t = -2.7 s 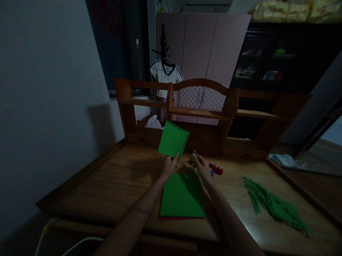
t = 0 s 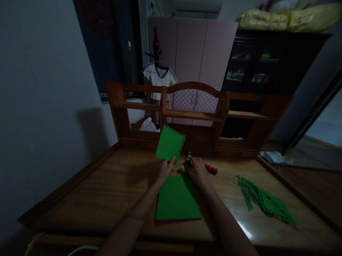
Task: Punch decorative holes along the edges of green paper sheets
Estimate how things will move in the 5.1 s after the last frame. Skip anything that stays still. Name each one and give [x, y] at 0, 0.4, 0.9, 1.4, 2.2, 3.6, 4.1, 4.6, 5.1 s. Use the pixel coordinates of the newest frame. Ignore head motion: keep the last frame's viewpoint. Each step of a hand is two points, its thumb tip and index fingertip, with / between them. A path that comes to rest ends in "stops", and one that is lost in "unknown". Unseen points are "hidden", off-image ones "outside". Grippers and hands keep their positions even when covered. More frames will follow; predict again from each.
right hand: [188, 165]/[189, 159] [189, 166]/[187, 159] [191, 164]/[191, 155] [193, 166]/[195, 161] [194, 166]/[196, 164] [196, 162]/[197, 159] [196, 162]/[199, 158] [210, 150]/[212, 148] [206, 179]/[206, 176]

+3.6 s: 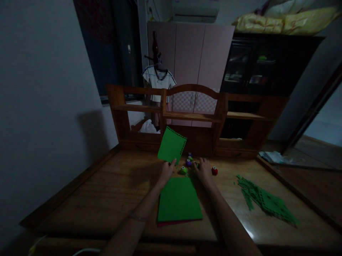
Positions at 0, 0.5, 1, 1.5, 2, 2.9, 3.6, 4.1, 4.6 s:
small red craft punch: hidden hidden [205, 177] [204, 177] [202, 154] [190, 161] [190, 161] [189, 161] [186, 164]
left hand: [176, 160]/[174, 169] [177, 160]/[175, 169] [177, 160]/[174, 170] [179, 162]/[177, 171] [181, 163]/[178, 173] [181, 163]/[178, 174] stops
right hand: [196, 163]/[198, 160] [196, 163]/[199, 159] [210, 151]/[212, 148] [206, 180]/[206, 176] [201, 157]/[202, 157] [191, 166]/[191, 160] [191, 166]/[191, 160] [190, 167]/[190, 161] [190, 168]/[188, 162]

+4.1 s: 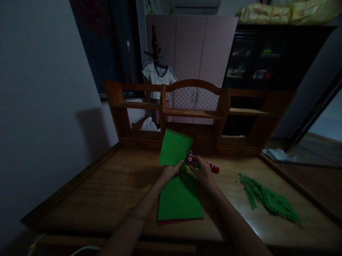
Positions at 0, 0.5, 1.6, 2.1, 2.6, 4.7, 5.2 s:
green paper sheet with punched edges: [176, 148] hidden [174, 147] [173, 147] [173, 147] hidden [189, 166]
right hand: [191, 165]/[190, 158] [190, 166]/[189, 160] [191, 164]/[191, 159] [191, 164]/[192, 159] [191, 164]/[191, 159] [191, 167]/[190, 161] [199, 169]/[199, 168]

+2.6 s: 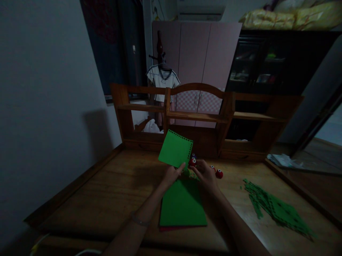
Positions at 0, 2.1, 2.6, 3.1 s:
green paper sheet with punched edges: [176, 150] hidden [193, 170] [190, 157]
right hand: [194, 169]/[195, 163] [194, 171]/[193, 165] [202, 173]/[202, 172] [197, 169]/[195, 166]

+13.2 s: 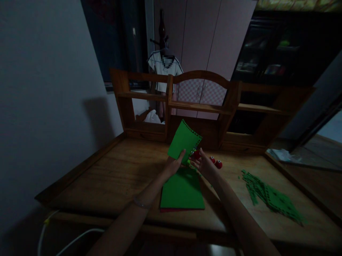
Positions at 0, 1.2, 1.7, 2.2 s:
green paper sheet with punched edges: [184, 142] [182, 142] [180, 142] [176, 140]
left hand: [184, 152]/[182, 146] [183, 151]/[181, 145] [184, 152]/[182, 147] [181, 151]/[183, 157]

